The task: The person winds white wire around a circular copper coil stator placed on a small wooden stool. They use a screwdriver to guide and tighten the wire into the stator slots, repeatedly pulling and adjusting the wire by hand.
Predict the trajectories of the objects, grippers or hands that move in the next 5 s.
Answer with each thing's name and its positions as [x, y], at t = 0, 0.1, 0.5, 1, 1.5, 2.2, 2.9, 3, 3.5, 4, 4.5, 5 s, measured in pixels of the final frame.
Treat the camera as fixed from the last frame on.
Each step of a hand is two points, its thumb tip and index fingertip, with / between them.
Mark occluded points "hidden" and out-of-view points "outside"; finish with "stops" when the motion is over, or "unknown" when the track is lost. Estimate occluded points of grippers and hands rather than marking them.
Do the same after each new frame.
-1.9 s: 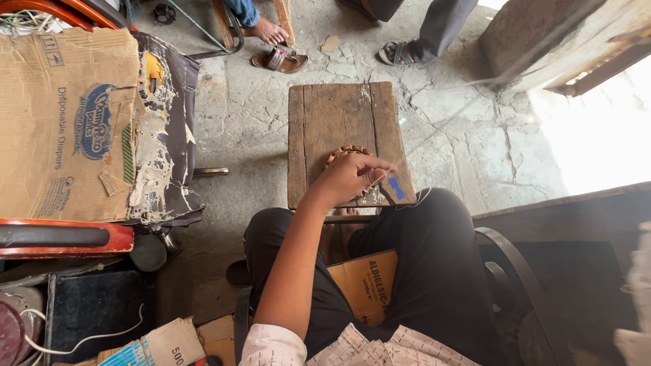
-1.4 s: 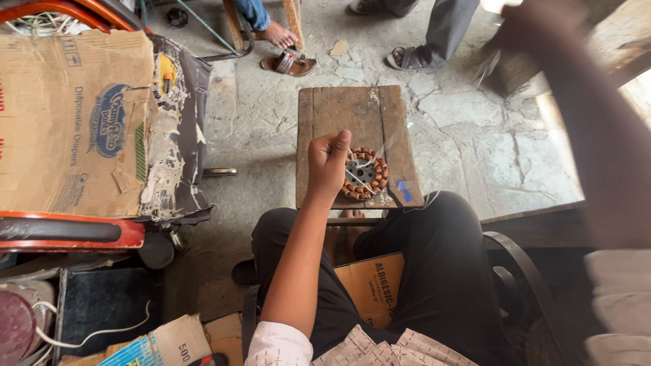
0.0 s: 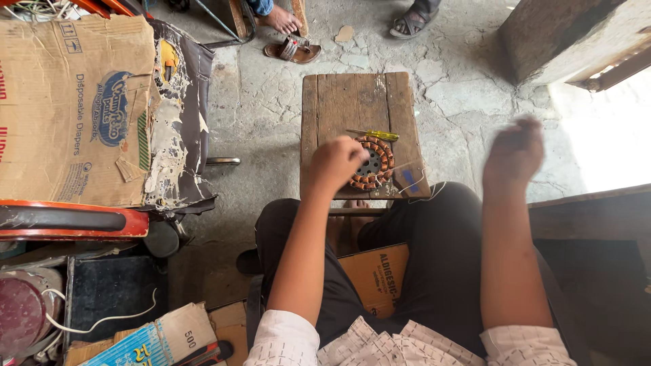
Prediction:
red and black utility knife: [203, 355] [203, 355] [203, 355] [203, 355] [203, 355] outside [406, 215] [434, 177] [433, 178] [434, 180] [440, 177] [446, 176]
length of white wire: [399, 176] [403, 170] [389, 174] [393, 176] [395, 176] [401, 176] [424, 180] [424, 180] [408, 176] [413, 184] [416, 184] [422, 189]
left hand: [364, 154]/[360, 154] [370, 167]/[369, 164] [372, 174]/[372, 172] [317, 133]/[320, 130] [161, 331]/[147, 330] [199, 365]/[176, 365] [373, 214]/[363, 188] [380, 189]/[365, 167] [381, 174]/[373, 175] [391, 179]/[381, 176] [388, 175]/[374, 180] [393, 178]/[394, 177]
right hand: [522, 125]/[519, 127] [528, 130]/[529, 131] [404, 162]/[403, 148] [403, 156]/[403, 149] [406, 157]/[405, 150] [406, 156]/[407, 149] [394, 220]/[387, 203] [424, 192]/[416, 180] [418, 183]/[412, 171] [426, 176]/[411, 176] [427, 174]/[416, 173] [431, 170]/[421, 169]

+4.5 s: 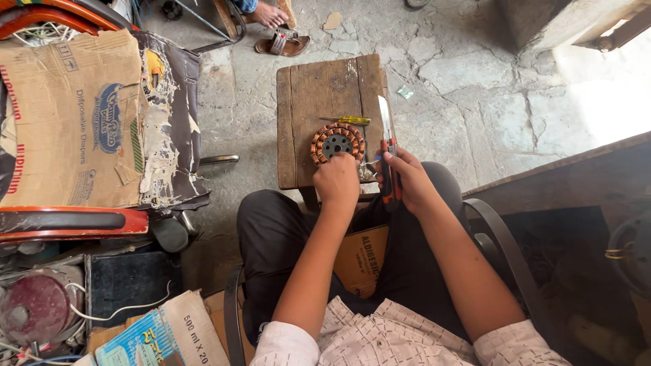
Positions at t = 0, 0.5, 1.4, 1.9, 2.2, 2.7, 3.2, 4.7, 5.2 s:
red and black utility knife: [388, 156] [394, 154] [375, 162] [365, 184] [358, 184] [364, 184] [373, 189] [365, 176] [354, 180]
length of white wire: [368, 165] [370, 169] [343, 170] [343, 170] [379, 168] [380, 166] [378, 166] [336, 165] [369, 166]
left hand: [355, 159]/[343, 165] [354, 161]/[355, 160] [333, 175]/[333, 177] [335, 167]/[337, 170] [337, 168]/[339, 170] [334, 169]/[337, 173] [335, 169]/[339, 174] [336, 164]/[333, 164] [332, 164]/[331, 166]
right hand: [387, 155]/[379, 154] [390, 151]/[384, 150] [369, 167]/[367, 165] [365, 194]/[365, 169] [360, 193]/[360, 168] [367, 197]/[369, 174] [373, 195]/[367, 174] [367, 190]/[366, 160] [365, 197]/[355, 170]

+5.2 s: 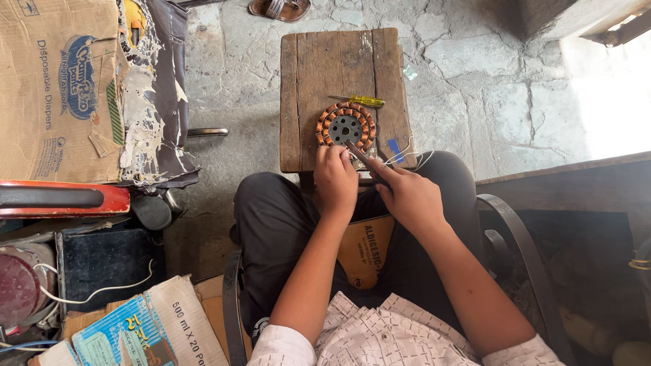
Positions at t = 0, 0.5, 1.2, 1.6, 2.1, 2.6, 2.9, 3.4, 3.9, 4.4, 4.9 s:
red and black utility knife: [377, 173] [375, 174] [377, 173] [375, 171] [373, 171] [378, 171] [420, 139] [474, 138] [483, 142] [471, 139] [467, 137]
length of white wire: [395, 158] [394, 157] [395, 156] [395, 156] [396, 154] [356, 149] [318, 143] hidden hidden hidden hidden
left hand: [346, 151]/[344, 153] [344, 151]/[344, 151] [344, 152]/[343, 152] [344, 153]/[344, 152] [344, 150]/[344, 152] [340, 145]/[342, 147] [235, 132]/[241, 133] unknown
right hand: [381, 189]/[372, 159] [376, 187]/[366, 159] [374, 185]/[368, 155] [375, 182]/[363, 154] [377, 185]/[366, 158] [380, 185]/[375, 157] [416, 149]/[433, 120] [476, 142]/[501, 125] [486, 142]/[506, 128] [473, 141]/[495, 122] [467, 138]/[488, 119]

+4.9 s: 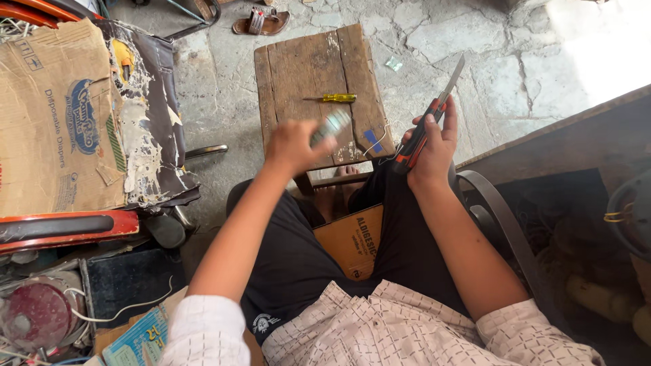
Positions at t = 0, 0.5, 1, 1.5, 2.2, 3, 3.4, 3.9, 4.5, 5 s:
red and black utility knife: [430, 117] [425, 113] [422, 114] [418, 115] [413, 115] [413, 115] stops
left hand: [329, 141]/[315, 136] [294, 116]/[307, 122] [274, 108]/[267, 118] [336, 157]/[301, 102] [339, 178]/[312, 114] [315, 157]/[314, 151] [315, 144]/[316, 147] [300, 141]/[299, 131] [296, 149]/[303, 151] [298, 146]/[297, 146]
right hand: [428, 118]/[448, 96] [421, 116]/[440, 93] [417, 115]/[438, 91] [415, 117]/[435, 92] [408, 118]/[427, 91] [408, 117]/[427, 92] [406, 118]/[426, 91] stops

